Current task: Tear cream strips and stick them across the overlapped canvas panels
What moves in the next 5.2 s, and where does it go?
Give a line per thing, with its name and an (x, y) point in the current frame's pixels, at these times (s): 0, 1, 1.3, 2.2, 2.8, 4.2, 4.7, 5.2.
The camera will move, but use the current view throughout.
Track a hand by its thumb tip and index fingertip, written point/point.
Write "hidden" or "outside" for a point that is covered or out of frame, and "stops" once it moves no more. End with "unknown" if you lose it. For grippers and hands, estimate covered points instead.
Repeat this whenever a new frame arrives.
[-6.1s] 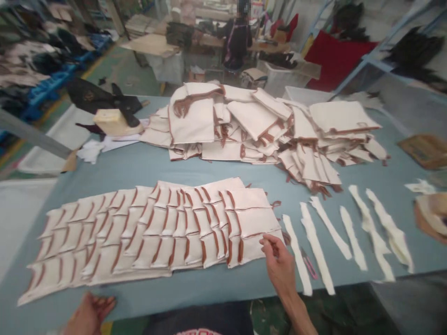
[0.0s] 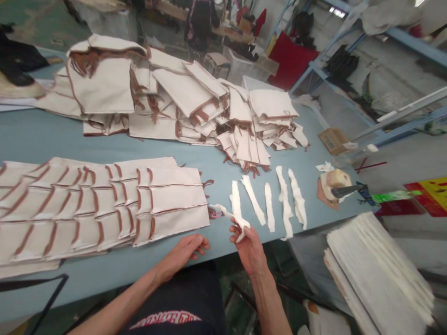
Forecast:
layered cream strip bundle: (235, 220) (204, 235) (203, 233) (193, 227) (175, 244) hidden outside outside
pink thread snips: (216, 214) (216, 214) (214, 223) (210, 246) (218, 235) stops
left hand: (205, 236)/(207, 246) (203, 230)/(204, 233) (203, 232)/(203, 234) (193, 227)/(188, 233) (168, 232)/(178, 226) outside outside (38, 251)/(16, 261)
right hand: (243, 227)/(236, 220) (205, 264)/(209, 266) (214, 236)/(215, 225) (216, 241)/(216, 255) (225, 231)/(224, 236) outside unknown

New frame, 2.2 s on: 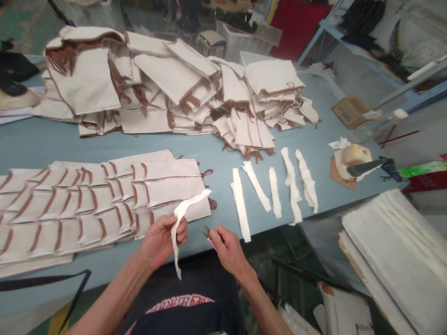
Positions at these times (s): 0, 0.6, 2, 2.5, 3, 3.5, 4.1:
layered cream strip bundle: (177, 220) (151, 238) hidden outside outside outside outside
pink thread snips: (209, 235) (219, 225) stops
left hand: (181, 219)/(178, 226) (147, 226)/(162, 219) outside outside (7, 254)/outside (8, 284)/(39, 284) outside/(60, 299)
right hand: (212, 231)/(214, 244) (224, 220)/(224, 225) outside unknown

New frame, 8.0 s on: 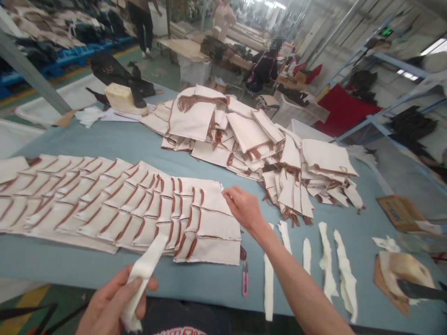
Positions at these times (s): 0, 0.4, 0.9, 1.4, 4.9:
layered cream strip bundle: hidden (169, 267) (183, 265) (187, 271) (175, 292)
right hand: (225, 195)/(222, 196) (214, 250)/(210, 246) (232, 260)/(231, 249) (195, 281)/(191, 284) (238, 226)/(235, 226)

